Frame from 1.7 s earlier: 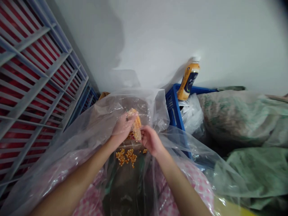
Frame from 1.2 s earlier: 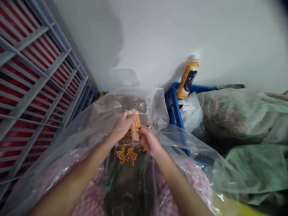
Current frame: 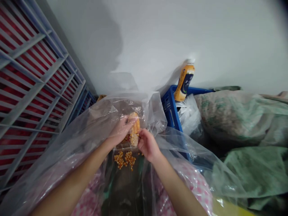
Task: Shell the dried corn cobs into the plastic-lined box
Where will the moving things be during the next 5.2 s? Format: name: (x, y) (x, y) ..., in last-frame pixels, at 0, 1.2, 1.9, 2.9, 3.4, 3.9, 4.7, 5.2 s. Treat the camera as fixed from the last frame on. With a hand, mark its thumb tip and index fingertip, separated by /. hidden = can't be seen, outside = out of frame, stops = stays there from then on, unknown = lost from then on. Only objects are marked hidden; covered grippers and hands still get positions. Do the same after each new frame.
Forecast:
dried corn cob: (135, 130) (135, 130) (135, 130) (136, 131) (137, 129) (131, 135) stops
left hand: (136, 118)/(136, 118) (138, 119)/(138, 118) (136, 118)/(137, 115) (138, 118)/(139, 117) (139, 117)/(139, 117) (135, 118)/(133, 122) stops

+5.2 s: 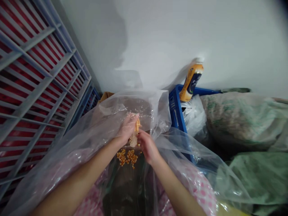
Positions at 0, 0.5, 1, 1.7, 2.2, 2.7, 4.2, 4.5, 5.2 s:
left hand: (139, 114)/(137, 119) (139, 113)/(137, 119) (140, 114)/(138, 119) (141, 115)/(139, 119) (140, 112)/(138, 117) (142, 116)/(139, 119) stops
right hand: (138, 135)/(136, 135) (139, 135)/(134, 133) (139, 133)/(135, 133) (141, 131)/(136, 132) (140, 133)/(136, 133) (140, 133)/(137, 133) (142, 130)/(138, 131) (141, 130)/(137, 130) (144, 130)/(138, 131)

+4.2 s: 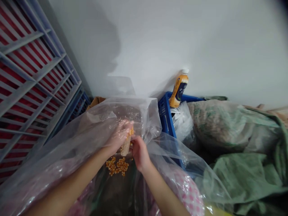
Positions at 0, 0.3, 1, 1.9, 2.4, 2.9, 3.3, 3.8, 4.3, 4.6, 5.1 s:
right hand: (133, 137)/(128, 138) (132, 138)/(127, 137) (134, 137)/(129, 138) (130, 139)/(128, 141) (125, 142)/(120, 139) (126, 142)/(121, 142) (123, 143)/(122, 147) (125, 144)/(129, 152) (129, 139)/(129, 148) (128, 142)/(125, 145) (130, 138)/(125, 137)

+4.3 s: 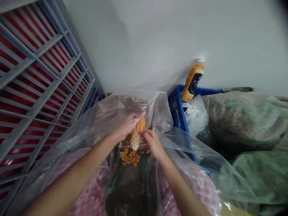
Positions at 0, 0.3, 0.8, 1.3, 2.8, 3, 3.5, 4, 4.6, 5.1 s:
right hand: (141, 131)/(142, 139) (141, 134)/(137, 137) (142, 130)/(137, 130) (142, 130)/(139, 130) stops

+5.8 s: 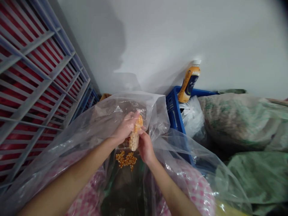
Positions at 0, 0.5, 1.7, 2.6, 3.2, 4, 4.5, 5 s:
left hand: (141, 113)/(138, 119) (141, 113)/(138, 119) (144, 119)/(136, 123) (140, 115)/(135, 122) (141, 116)/(136, 122) (137, 111)/(137, 118) (136, 114)/(138, 121) (134, 109)/(139, 120)
right hand: (140, 131)/(136, 132) (137, 135)/(134, 134) (136, 138)/(134, 143) (137, 134)/(135, 139) (139, 130)/(136, 138) (145, 126)/(137, 132) (143, 127)/(132, 129) (139, 129)/(131, 127)

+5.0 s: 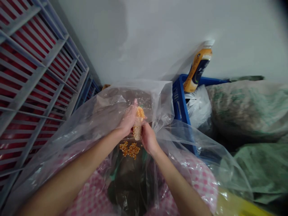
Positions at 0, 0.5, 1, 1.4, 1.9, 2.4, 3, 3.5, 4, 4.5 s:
dried corn cob: (139, 124) (139, 124) (138, 123) (136, 125) (137, 128) (134, 128) (132, 129) (139, 123) (135, 123) (136, 122)
clear plastic sheet: (131, 143) (131, 143) (131, 143) (131, 143) (131, 143) (131, 143) (131, 143) (130, 143) (126, 141) (129, 144)
left hand: (136, 99)/(141, 111) (138, 100)/(141, 111) (137, 98)/(141, 111) (139, 104)/(136, 114) (138, 102)/(135, 111) (137, 99)/(134, 109) (139, 102)/(135, 111) (133, 95)/(134, 103) (109, 85)/(111, 90) (134, 98)/(138, 106)
right hand: (141, 120)/(133, 117) (144, 119)/(133, 119) (143, 118)/(134, 115) (140, 120)/(134, 123) (138, 120)/(131, 123) (137, 121)/(130, 122) (137, 122)/(130, 118) (137, 122)/(136, 119) (133, 129)/(136, 119) (139, 121)/(135, 119)

